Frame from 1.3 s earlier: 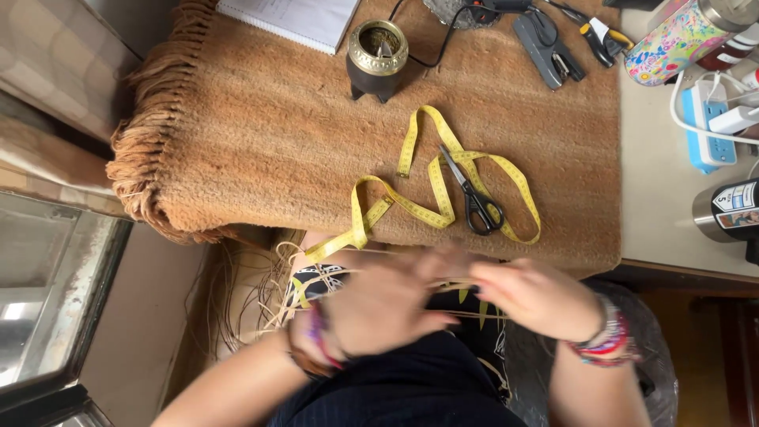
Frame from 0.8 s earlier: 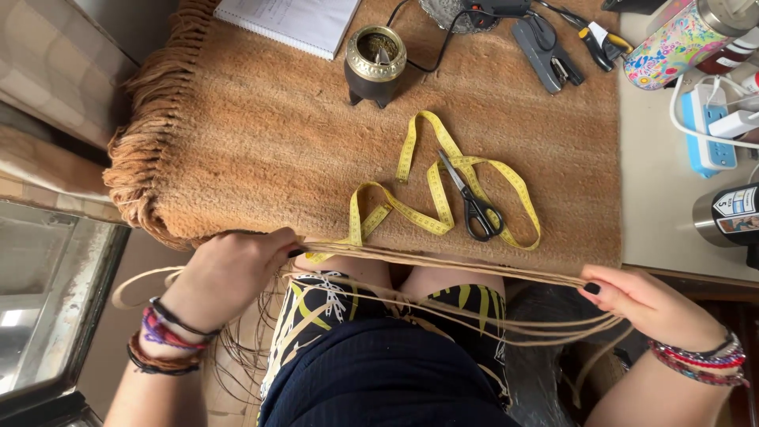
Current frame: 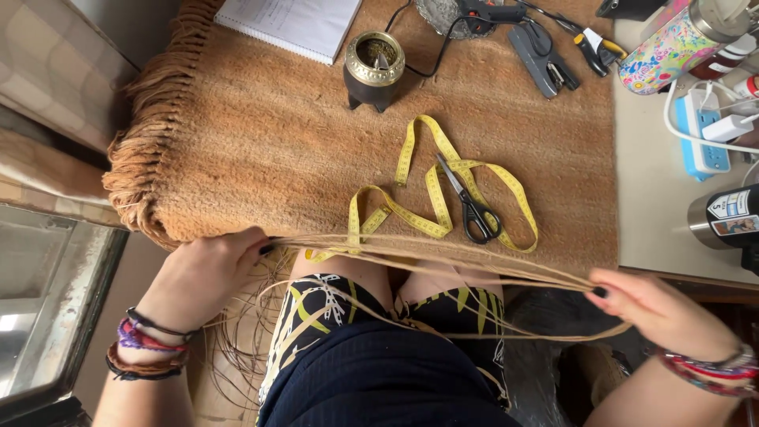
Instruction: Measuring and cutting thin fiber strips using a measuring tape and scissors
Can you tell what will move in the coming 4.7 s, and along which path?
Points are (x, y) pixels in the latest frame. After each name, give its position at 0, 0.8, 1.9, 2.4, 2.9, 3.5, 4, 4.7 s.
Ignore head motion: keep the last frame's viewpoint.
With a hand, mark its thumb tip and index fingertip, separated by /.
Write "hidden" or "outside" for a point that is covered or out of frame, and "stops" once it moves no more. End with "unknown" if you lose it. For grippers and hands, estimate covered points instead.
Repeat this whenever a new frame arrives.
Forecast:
bundle of thin tan fiber strips: (433, 255) (433, 267) (453, 282) (437, 275) (443, 260) (455, 258) (454, 285) (446, 242)
left hand: (258, 253)/(262, 243) (294, 251)/(291, 249) (416, 282)/(427, 276) (409, 304)/(384, 290) (285, 242)/(278, 243) (318, 251)/(328, 242) (428, 293)/(427, 292) (379, 248)/(397, 237)
right hand: (606, 299)/(586, 278) (580, 295)/(569, 295) (509, 295)/(498, 273) (507, 301)/(492, 277) (611, 298)/(600, 304) (601, 297)/(584, 277) (487, 295)/(482, 289) (512, 264)/(499, 249)

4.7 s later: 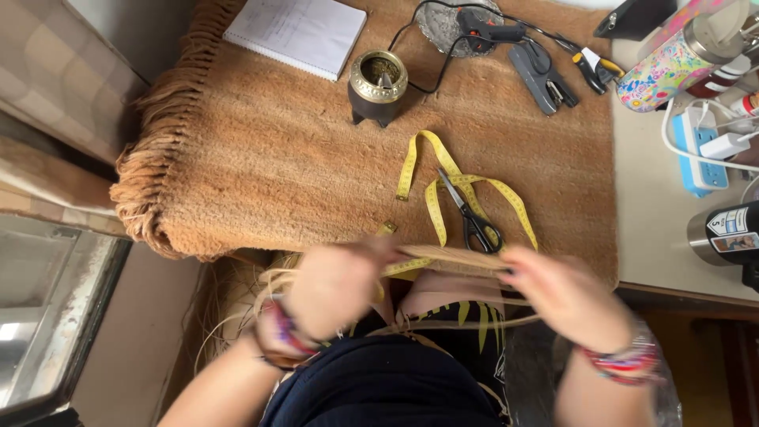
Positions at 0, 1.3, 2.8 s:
bundle of thin tan fiber strips: (448, 255) (447, 271) (404, 246)
black-handled scissors: (468, 215) (468, 215) (436, 258)
left hand: (382, 260)/(400, 250) (457, 283)/(449, 258) (397, 243)/(395, 271)
right hand: (514, 277)/(500, 262) (464, 272)/(444, 261) (441, 283)/(416, 282)

